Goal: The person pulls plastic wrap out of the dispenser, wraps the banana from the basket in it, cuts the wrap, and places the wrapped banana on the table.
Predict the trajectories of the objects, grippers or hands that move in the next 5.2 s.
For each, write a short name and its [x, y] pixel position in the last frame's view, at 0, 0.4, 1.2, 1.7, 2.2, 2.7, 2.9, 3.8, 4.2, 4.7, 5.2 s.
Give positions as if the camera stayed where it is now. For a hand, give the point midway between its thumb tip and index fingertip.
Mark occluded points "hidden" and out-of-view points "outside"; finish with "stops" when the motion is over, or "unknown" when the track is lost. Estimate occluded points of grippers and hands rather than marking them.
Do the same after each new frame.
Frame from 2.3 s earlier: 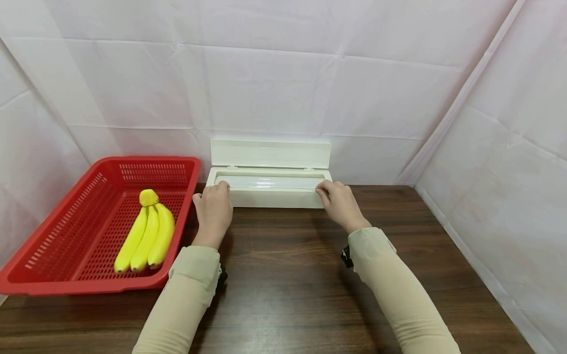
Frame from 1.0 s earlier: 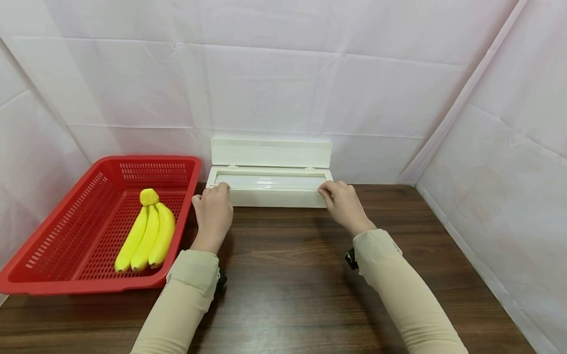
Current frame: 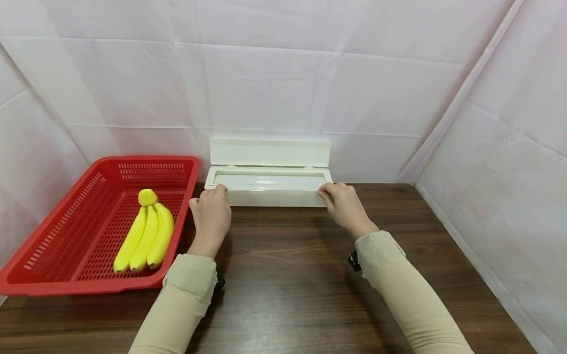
right hand: [324, 194] [325, 194] [326, 196] [327, 197] [327, 199] [328, 199] [328, 199] [329, 200] [329, 202] stops

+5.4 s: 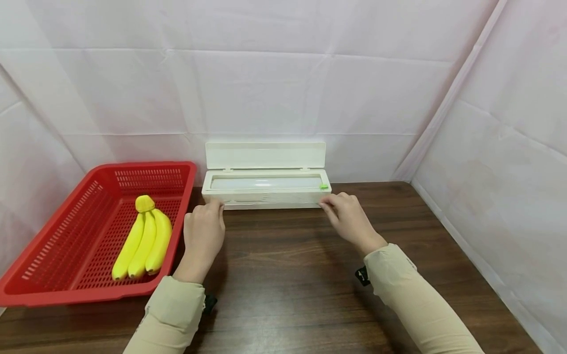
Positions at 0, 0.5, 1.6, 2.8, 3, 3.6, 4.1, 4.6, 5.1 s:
left hand: [232, 206] [232, 206] [232, 207] [232, 209] [232, 210] [231, 215] stops

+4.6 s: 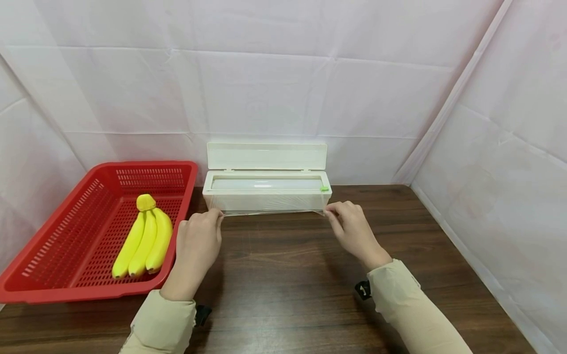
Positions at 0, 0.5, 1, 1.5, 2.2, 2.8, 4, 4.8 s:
left hand: [232, 216] [231, 218] [232, 219] [230, 221] [231, 223] [230, 224] [230, 228] [230, 231]
right hand: [330, 212] [330, 214] [331, 215] [331, 218] [332, 219] [332, 221] [333, 224] [333, 228]

